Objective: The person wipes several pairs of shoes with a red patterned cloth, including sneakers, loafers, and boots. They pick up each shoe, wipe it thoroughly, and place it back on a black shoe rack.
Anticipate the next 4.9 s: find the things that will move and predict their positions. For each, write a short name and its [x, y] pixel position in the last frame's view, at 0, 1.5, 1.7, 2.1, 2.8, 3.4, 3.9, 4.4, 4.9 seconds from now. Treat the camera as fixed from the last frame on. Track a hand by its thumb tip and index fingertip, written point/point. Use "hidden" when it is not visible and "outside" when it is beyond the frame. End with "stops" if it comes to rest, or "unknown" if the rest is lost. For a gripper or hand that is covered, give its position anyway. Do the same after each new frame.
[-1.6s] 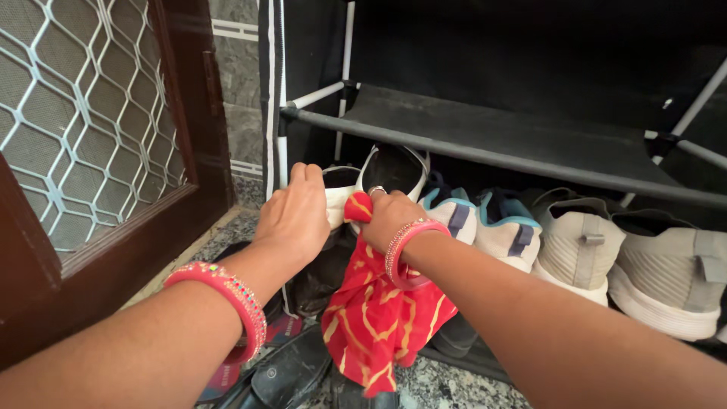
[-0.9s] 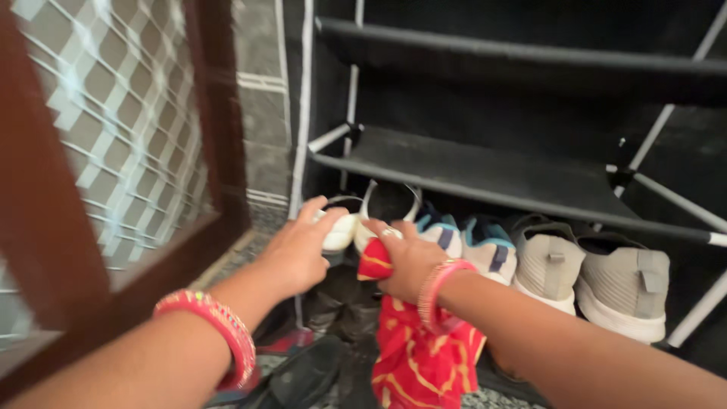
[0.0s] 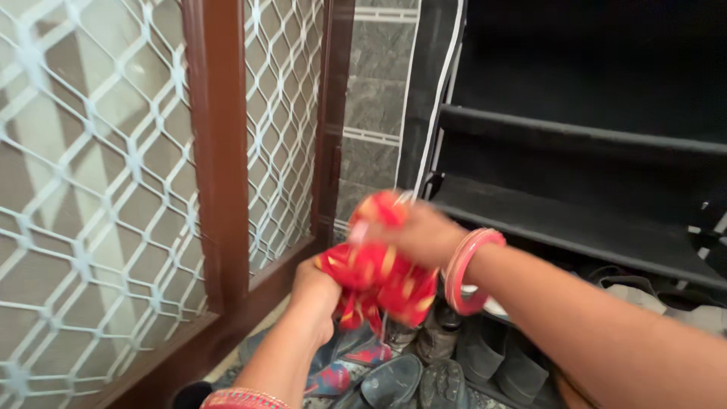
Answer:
red patterned cloth: [377, 268] [416, 332] [417, 371] outside [386, 285] [425, 221] [410, 213] [376, 209] [356, 243]
black leather ankle boot: hidden [363, 371] [368, 377] [343, 386] [326, 272] [321, 264] [335, 287] [379, 330] [385, 257]
left hand: [359, 259]/[365, 255] [332, 306]/[337, 307] [341, 294]/[348, 297] [331, 294]/[353, 311] [291, 257]/[336, 256] [272, 245]/[328, 242] [295, 259]/[328, 251] [305, 249]/[371, 246] [284, 254]/[346, 244]
right hand: [359, 230]/[362, 216] [407, 308]/[432, 289] [411, 365]/[399, 324] outside/[366, 377] [386, 251]/[396, 240] [458, 170]/[460, 166] [427, 150]/[420, 149] [354, 264]/[350, 228] [321, 300]/[327, 279]

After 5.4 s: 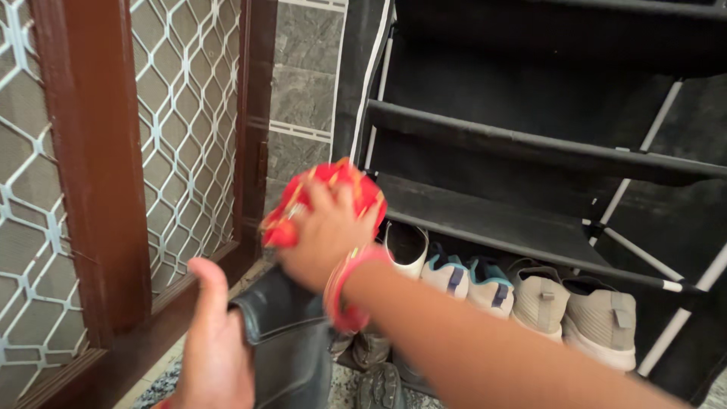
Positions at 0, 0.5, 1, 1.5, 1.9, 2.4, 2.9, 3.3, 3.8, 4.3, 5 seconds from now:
red patterned cloth: [324, 195] [275, 242] [266, 229] [264, 248] [348, 205] [250, 289] [351, 266] [283, 271] [327, 239] [251, 306] [301, 267]
black leather ankle boot: [290, 324] [234, 338] [254, 340] [283, 321] [316, 312] [354, 317] [311, 327] [275, 335] [296, 341] [268, 371] [289, 382]
left hand: [202, 259]/[301, 273] [192, 245]/[263, 254] [143, 282]/[206, 277] [188, 262]/[258, 246] [302, 291]/[322, 287] [318, 358]/[324, 322] [305, 319]/[305, 315] [242, 283]/[262, 276] [221, 275]/[291, 281] [196, 286]/[261, 274] [284, 303]/[279, 322]
right hand: [282, 255]/[292, 209] [237, 303]/[271, 257] [235, 303]/[242, 242] [218, 298]/[219, 264] [310, 254]/[327, 221] [221, 372]/[222, 347] [362, 265]/[363, 244] [265, 325]/[284, 262] [303, 279]/[319, 246] [246, 337]/[265, 294] [289, 269]/[298, 257]

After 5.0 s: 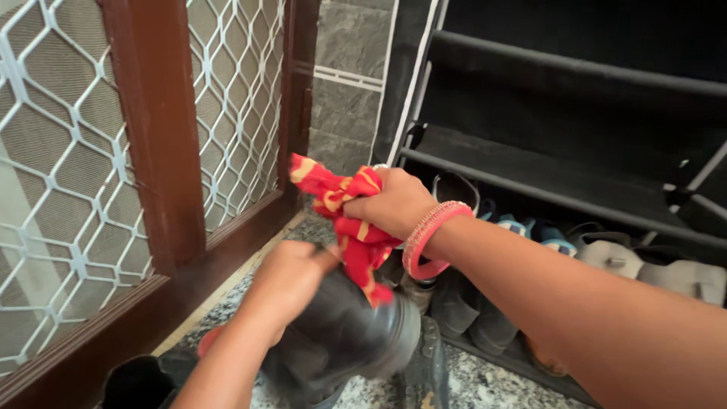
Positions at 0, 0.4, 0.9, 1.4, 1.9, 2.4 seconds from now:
red patterned cloth: [354, 216] [312, 269] [314, 247] [330, 218] [305, 307] [369, 350]
black leather ankle boot: [341, 329] [308, 370] [307, 359] [321, 314] [289, 351] [314, 342]
left hand: [337, 251]/[330, 271] [289, 258]/[305, 257] [285, 245]/[305, 247] [259, 203]/[324, 219] [281, 286]/[297, 298] [299, 286]/[307, 295]
right hand: [343, 216]/[351, 206] [314, 331]/[304, 270] [301, 275]/[319, 248] [325, 227]/[356, 207] [292, 340]/[300, 300] [390, 381]/[374, 342]

